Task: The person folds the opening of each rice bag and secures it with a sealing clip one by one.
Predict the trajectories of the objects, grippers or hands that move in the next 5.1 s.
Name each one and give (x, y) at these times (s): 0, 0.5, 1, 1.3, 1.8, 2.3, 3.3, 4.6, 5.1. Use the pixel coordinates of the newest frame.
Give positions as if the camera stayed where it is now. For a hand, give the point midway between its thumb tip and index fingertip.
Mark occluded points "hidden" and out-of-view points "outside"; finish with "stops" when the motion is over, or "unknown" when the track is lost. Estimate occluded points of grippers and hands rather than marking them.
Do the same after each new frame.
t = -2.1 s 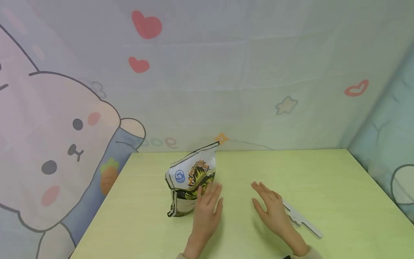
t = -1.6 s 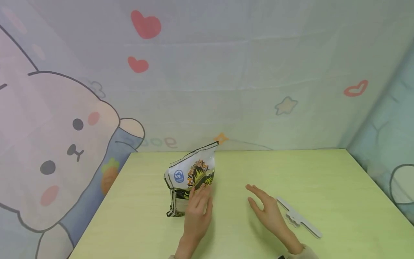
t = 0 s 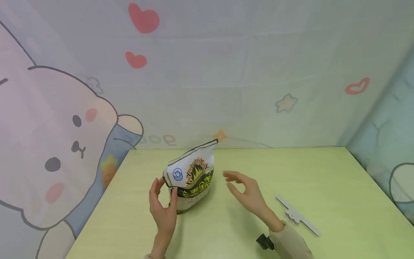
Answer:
right hand: (223, 175) (213, 169) (201, 164) (195, 162) (190, 159) (184, 158) stops

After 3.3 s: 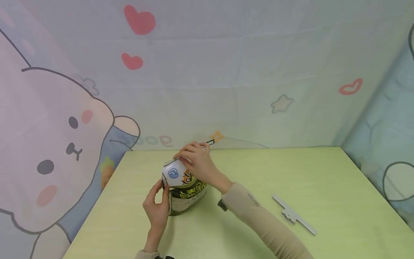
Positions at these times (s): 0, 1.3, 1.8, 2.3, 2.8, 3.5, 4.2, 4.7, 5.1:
right hand: (178, 157) (180, 157) (181, 158) (182, 158) (180, 161) (181, 160) (185, 157) (183, 158) (190, 159)

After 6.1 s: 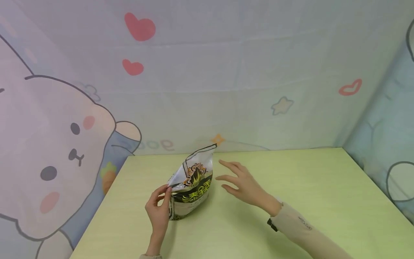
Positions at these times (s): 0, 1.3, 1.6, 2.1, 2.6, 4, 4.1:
white sealing clip: (296, 217) (296, 217) (296, 217) (296, 217) (292, 214) (278, 205) (276, 203)
right hand: (217, 179) (266, 203) (271, 207) (275, 216) (279, 214) (268, 201) (266, 200)

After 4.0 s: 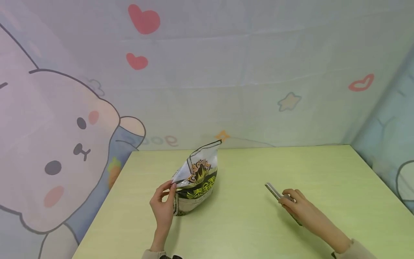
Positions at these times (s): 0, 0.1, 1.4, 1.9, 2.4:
white sealing clip: (285, 204) (283, 202) (247, 155) (228, 145) (213, 147)
right hand: (273, 199) (271, 197) (241, 153) (224, 145) (209, 146)

